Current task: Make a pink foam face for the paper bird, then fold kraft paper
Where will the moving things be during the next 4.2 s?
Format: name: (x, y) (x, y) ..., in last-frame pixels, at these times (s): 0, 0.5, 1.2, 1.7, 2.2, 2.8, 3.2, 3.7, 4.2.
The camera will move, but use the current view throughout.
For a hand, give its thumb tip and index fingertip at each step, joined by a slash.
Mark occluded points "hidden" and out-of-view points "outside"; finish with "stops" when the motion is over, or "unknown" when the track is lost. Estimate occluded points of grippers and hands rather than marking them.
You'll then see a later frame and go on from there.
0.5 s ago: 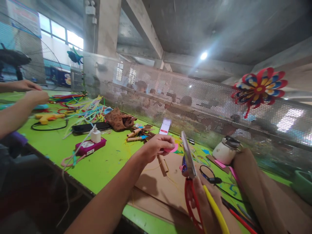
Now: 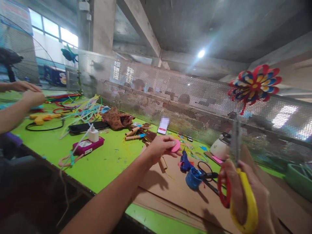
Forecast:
pink foam circle: (175, 146) (178, 148) (182, 154) (187, 160) (187, 162) (185, 163) (186, 163) (186, 164) (179, 148)
red and yellow scissors: (236, 170) (229, 182) (230, 189) stops
left hand: (178, 143)/(177, 145) (180, 146)/(182, 149) (185, 151)/(186, 154) (192, 155)/(189, 160) (187, 160)/(186, 163) (183, 157)/(182, 160) (182, 159)/(181, 161) (184, 161)/(182, 164) (176, 145)/(176, 148)
right hand: (225, 160)/(223, 160) (222, 171)/(224, 171) (205, 163)/(204, 164) (185, 160)/(183, 164) (188, 166)/(187, 168) (184, 168)/(187, 175) (196, 161)/(189, 172) (207, 163)/(203, 173) (176, 179)/(173, 177)

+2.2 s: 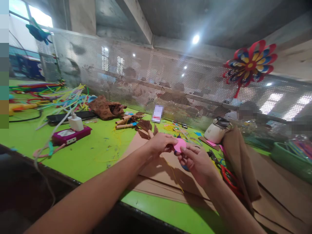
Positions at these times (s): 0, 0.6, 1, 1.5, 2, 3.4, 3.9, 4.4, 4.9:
pink foam circle: (180, 145) (177, 146) (179, 145) (179, 147) (171, 132) (182, 171) (180, 168) (180, 171) (179, 173)
black marker with blue tip: (201, 157) (201, 157) (201, 157) (201, 157) (201, 157) (197, 149) (203, 149) (207, 150) (216, 150)
left hand: (180, 143)/(179, 146) (175, 140)/(174, 143) (175, 142)/(174, 144) (176, 145)/(175, 147) (169, 130)/(169, 132) (180, 172)/(177, 176) (182, 187)/(182, 181) (183, 197)/(182, 186) (183, 205)/(180, 185)
right hand: (181, 148)/(180, 150) (177, 150)/(180, 157) (189, 142)/(182, 154) (201, 143)/(196, 154) (169, 163)/(166, 162) (193, 149)/(192, 151) (197, 149)/(196, 152) (197, 150)/(198, 150) (210, 145)/(211, 150)

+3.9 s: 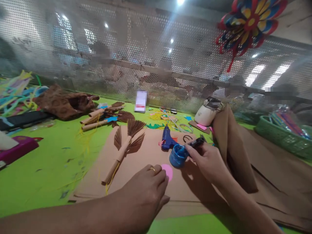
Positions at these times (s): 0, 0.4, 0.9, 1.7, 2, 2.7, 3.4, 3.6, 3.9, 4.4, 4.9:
black marker with blue tip: (193, 144) (197, 146) (206, 145) (186, 167) (184, 167) stops
left hand: (169, 199)/(170, 188) (172, 213)/(171, 195) (173, 222)/(168, 192) (171, 220)/(168, 193) (172, 218)/(168, 197) (172, 221)/(168, 198) (172, 218)/(169, 197) (171, 218)/(168, 198) (172, 220)/(170, 196) stops
right hand: (186, 146)/(185, 149) (187, 149)/(188, 146) (202, 142)/(202, 145) (188, 164)/(189, 164) (186, 166)/(187, 166) (184, 167)/(185, 168) stops

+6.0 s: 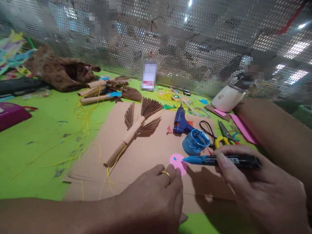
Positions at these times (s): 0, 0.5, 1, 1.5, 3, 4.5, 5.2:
black marker with blue tip: (222, 161) (216, 162) (215, 162) (214, 161) (215, 159) (217, 161) (226, 163)
left hand: (182, 213)/(178, 186) (184, 211)/(181, 185) (183, 210)/(180, 186) (183, 209)/(181, 184) (184, 207)/(183, 182) (182, 211)/(180, 190) (183, 212)/(179, 192)
right hand: (219, 156)/(217, 159) (213, 160)/(211, 163) (212, 159)/(210, 161) (213, 158)/(211, 161) (213, 157)/(211, 161) (216, 158)/(214, 160) (224, 157)/(221, 160)

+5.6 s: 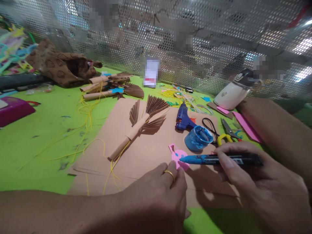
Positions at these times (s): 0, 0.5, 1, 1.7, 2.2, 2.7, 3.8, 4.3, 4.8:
black marker with blue tip: (221, 159) (217, 160) (227, 156) (218, 159) (219, 161) (218, 159) (218, 159) (220, 160) hidden
left hand: (186, 206)/(184, 181) (188, 207)/(184, 180) (187, 206)/(182, 184) (187, 205)/(182, 186) (187, 204)/(182, 187) (187, 206)/(183, 186) (186, 210)/(183, 186) (185, 210)/(182, 186) (185, 210)/(181, 191)
right hand: (221, 155)/(218, 157) (219, 157)/(215, 159) (228, 147)/(225, 152) (220, 157)/(217, 158) stops

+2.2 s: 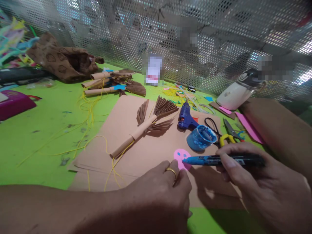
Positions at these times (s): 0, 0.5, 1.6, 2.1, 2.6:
left hand: (188, 203)/(183, 186) (188, 205)/(184, 185) (187, 209)/(184, 185) stops

